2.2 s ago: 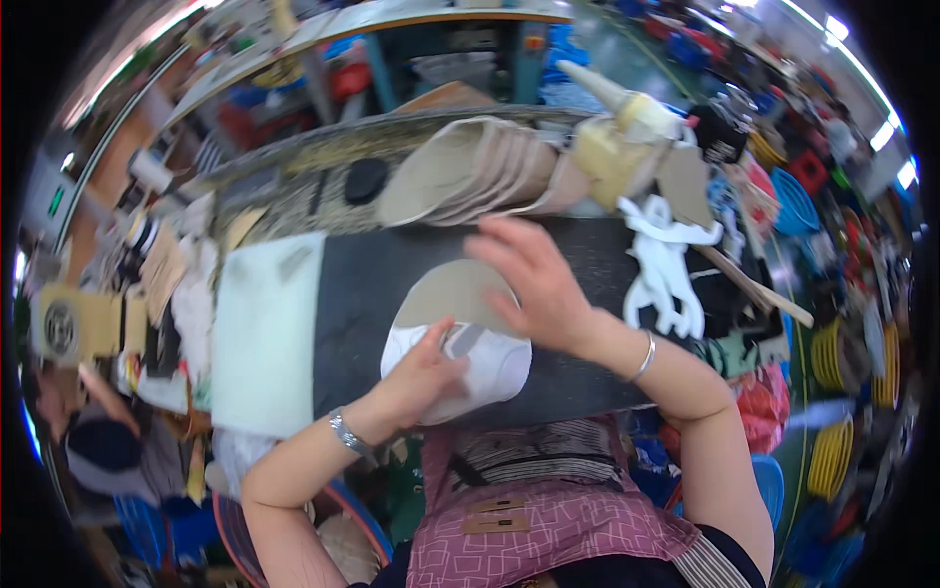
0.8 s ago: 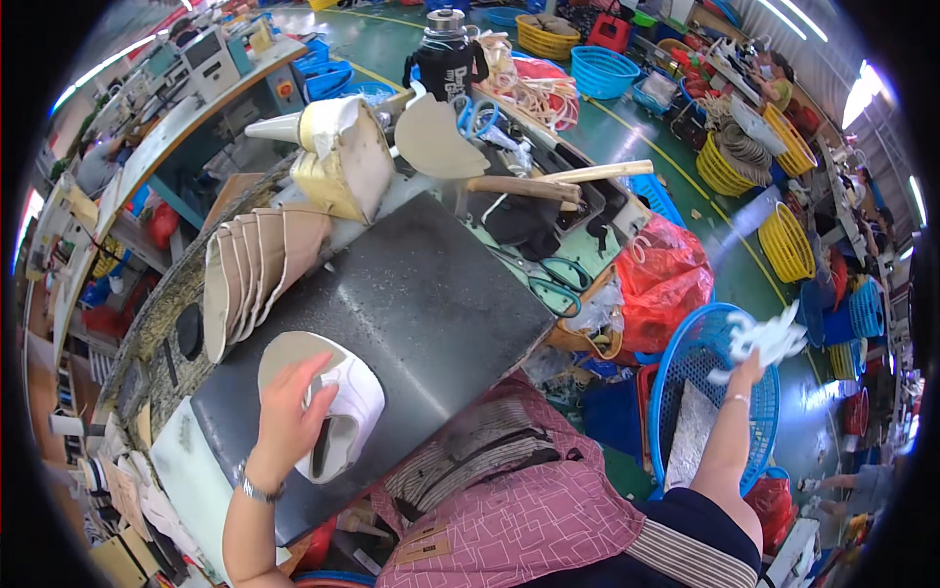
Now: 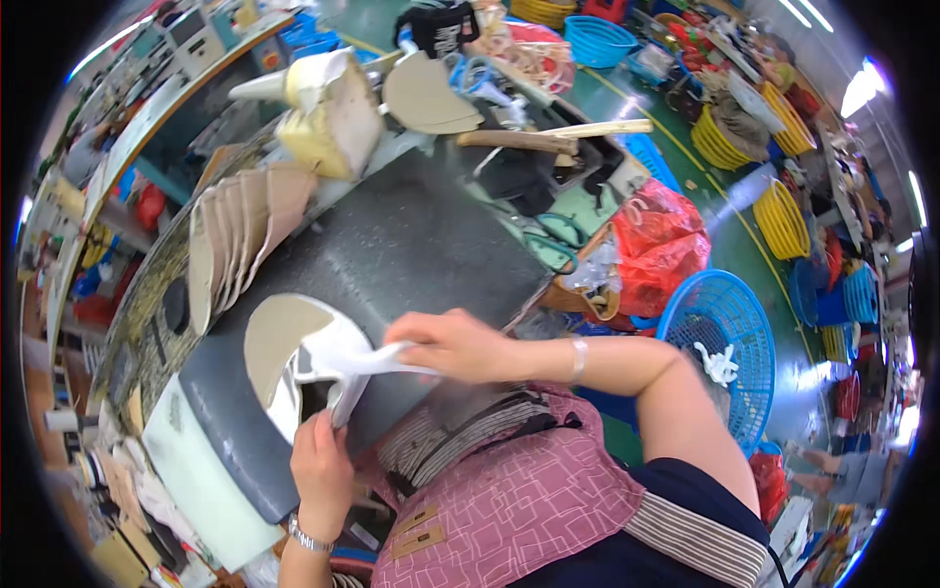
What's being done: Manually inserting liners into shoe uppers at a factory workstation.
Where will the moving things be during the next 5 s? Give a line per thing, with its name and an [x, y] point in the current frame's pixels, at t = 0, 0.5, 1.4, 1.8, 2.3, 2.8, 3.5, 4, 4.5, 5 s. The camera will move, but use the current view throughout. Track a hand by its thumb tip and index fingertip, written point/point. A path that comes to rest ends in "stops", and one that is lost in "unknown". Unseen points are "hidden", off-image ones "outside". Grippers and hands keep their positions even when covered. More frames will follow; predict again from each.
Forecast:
beige shoe upper with white lining: [304, 360] [351, 349] [334, 350] [313, 359] [319, 354] [322, 353] [306, 364] [302, 370] [307, 381] [296, 364]
white foam collar liner: [360, 362] [375, 479] [350, 430] [334, 400] [348, 381] [362, 371] [360, 393] [369, 394] [287, 451] [350, 407]
left hand: [343, 435]/[325, 411] [364, 432]/[376, 412] [348, 375]/[344, 364] [282, 349]/[347, 368] [358, 391]/[354, 374] [359, 391]/[357, 371] [359, 403]/[352, 391] [374, 406]/[364, 408] [372, 434]/[365, 437] [332, 380]/[338, 358]
right hand: [404, 351]/[390, 336] [414, 441]/[403, 437] [388, 420]/[358, 419] [357, 381]/[353, 370] [360, 385]/[361, 367] [384, 360]/[383, 356] [406, 382]/[396, 370] [389, 375]/[376, 363] [362, 395]/[349, 391] [396, 404]/[356, 379]

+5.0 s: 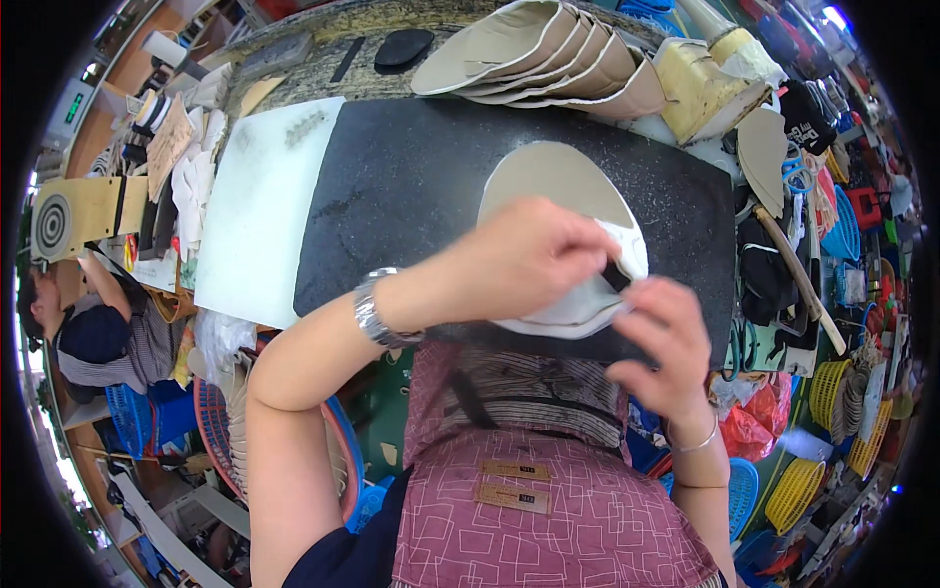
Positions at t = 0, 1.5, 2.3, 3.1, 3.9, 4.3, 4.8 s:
beige shoe upper with white lining: [562, 235] [602, 255] [555, 217] [641, 235] [639, 226] [612, 214] [613, 202]
white foam collar liner: [570, 326] [693, 284] hidden hidden hidden hidden hidden
left hand: [591, 291]/[604, 276] [590, 350]/[604, 325] [491, 114]/[509, 111] [582, 288]/[618, 237] [623, 348]/[655, 220] [599, 319]/[619, 202] [587, 303]/[625, 242]
right hand: [600, 363]/[610, 314] [619, 363]/[631, 349] [636, 292]/[640, 264] [712, 157]/[670, 157] [641, 94]/[646, 120] [718, 140]/[703, 115] [668, 311]/[677, 274]

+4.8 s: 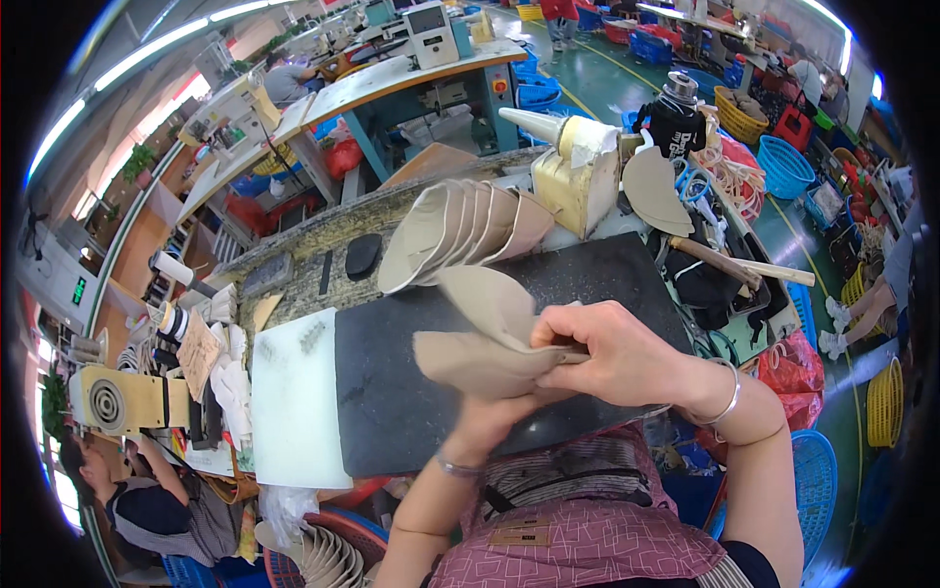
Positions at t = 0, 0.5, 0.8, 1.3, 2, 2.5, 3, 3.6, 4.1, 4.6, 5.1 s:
beige shoe upper with white lining: [492, 338] [526, 396] [529, 352] [516, 326] [493, 364] [474, 368] [456, 363] [463, 353] [461, 365] [470, 358] [487, 347]
left hand: [510, 399]/[522, 353] [456, 484]/[534, 390] [466, 394]/[521, 363] [506, 392]/[517, 341] [527, 382]/[509, 335] [509, 394]/[504, 339] [526, 387]/[521, 341] [496, 382]/[509, 349] [523, 392]/[520, 354] [505, 397]/[500, 348] [479, 354]/[471, 334]
right hand: [545, 381]/[542, 358] [594, 492]/[562, 482] [590, 403]/[566, 350] [573, 316]/[566, 289] [558, 386]/[566, 347] [550, 402]/[554, 380] [546, 364]/[549, 336] [547, 364]/[543, 353] [549, 359]/[549, 345] [537, 371]/[525, 371] [555, 374]/[564, 373]

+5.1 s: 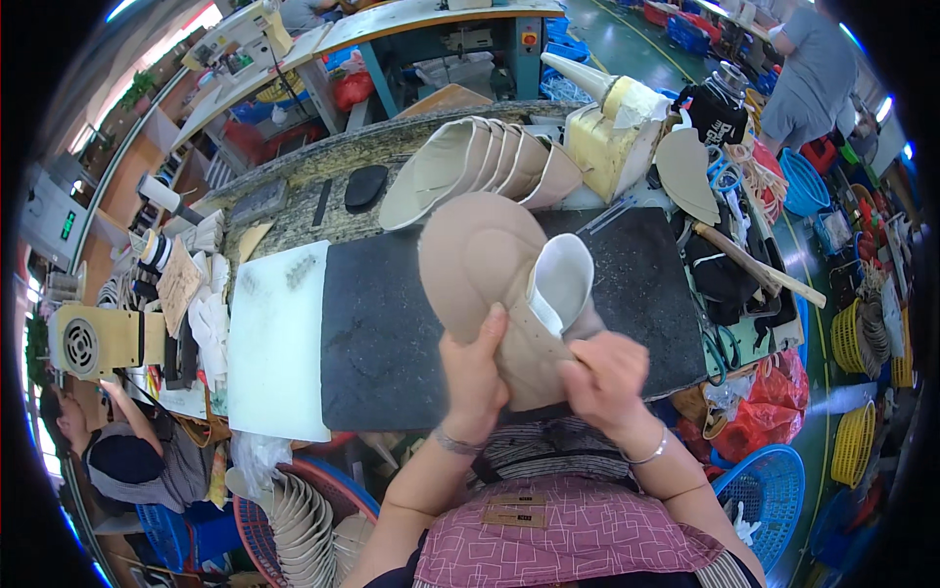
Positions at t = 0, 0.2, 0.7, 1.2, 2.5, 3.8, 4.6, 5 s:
beige shoe upper with white lining: [507, 301] [532, 312] [569, 294] [598, 316] [569, 334] [574, 334] [570, 354] [574, 344]
left hand: [496, 307]/[487, 283] [493, 299]/[489, 268] [522, 322]/[509, 282] [550, 369]/[563, 347] [503, 321]/[478, 287] [552, 384]/[534, 361] [537, 368]/[523, 360] [532, 365]/[516, 358]
right hand: [580, 345]/[589, 344] [617, 323]/[596, 290] [620, 314]/[578, 292] [657, 302]/[610, 279] [598, 353]/[598, 313] [576, 375]/[573, 330] [578, 364]/[567, 323] [567, 361]/[567, 324]

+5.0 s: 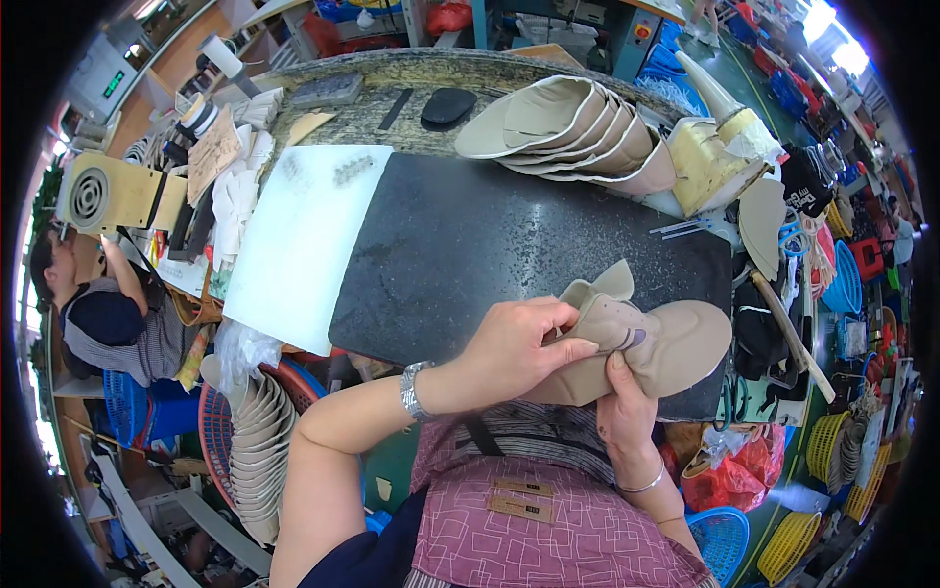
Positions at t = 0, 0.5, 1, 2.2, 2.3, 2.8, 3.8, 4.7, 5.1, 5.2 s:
beige shoe upper with white lining: [629, 341] [626, 354] [650, 352] [559, 274] [555, 282] [551, 330] [640, 331] [636, 348] stops
left hand: [584, 348]/[568, 334] [586, 342]/[579, 338] [581, 343]/[580, 338] [530, 352]/[556, 330] [533, 353]/[556, 331] [500, 372]/[516, 361] [562, 384]/[568, 372] [587, 411]/[617, 363] [616, 400]/[633, 340] [617, 403]/[635, 344]
right hand: [615, 355]/[623, 318] [596, 367]/[611, 328] [605, 375]/[618, 334] [579, 376]/[590, 348] [567, 375]/[577, 346] [575, 363]/[557, 344] [645, 385]/[644, 360] [629, 407]/[610, 387] [651, 393]/[645, 370] [650, 404]/[642, 385]

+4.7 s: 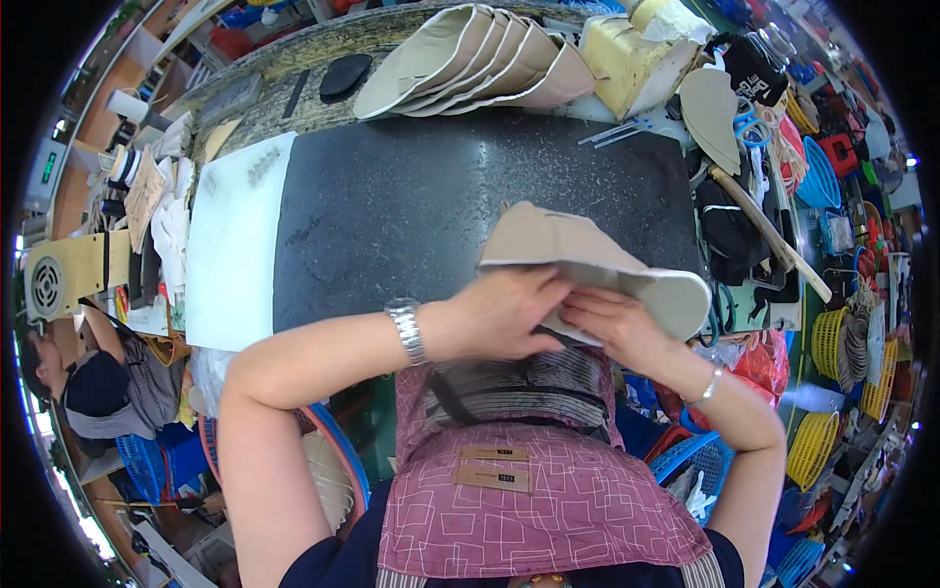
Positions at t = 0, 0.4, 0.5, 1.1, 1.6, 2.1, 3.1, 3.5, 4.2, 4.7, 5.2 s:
beige shoe upper with white lining: [587, 272] [592, 265] [592, 269] [590, 270] [582, 287] [565, 282] [543, 282] [336, 64] [411, 65] [154, 399] [207, 510]
stack of beige shoe uppers: [476, 63] [476, 63] [476, 63] [476, 63] [476, 63] [476, 63] [476, 63] [476, 63] [486, 48] [166, 401] [204, 470]
left hand: [546, 351]/[568, 292] [579, 333]/[583, 263] [580, 335]/[585, 268] [523, 358]/[550, 301] [511, 298]/[519, 290] [564, 304]/[564, 283] [535, 377]/[571, 330] [367, 190]/[342, 119] [513, 81]/[491, 69] [173, 433]/[162, 414] [226, 487]/[222, 492]
right hand: [596, 338]/[568, 320] [614, 318]/[601, 295] [618, 331]/[602, 311] [590, 342]/[586, 309] [618, 277]/[604, 252] [610, 316]/[592, 268] [607, 246]/[602, 191] [428, 29]/[425, 7] [629, 160]/[628, 137] [633, 143]/[629, 119] [640, 141]/[634, 116]

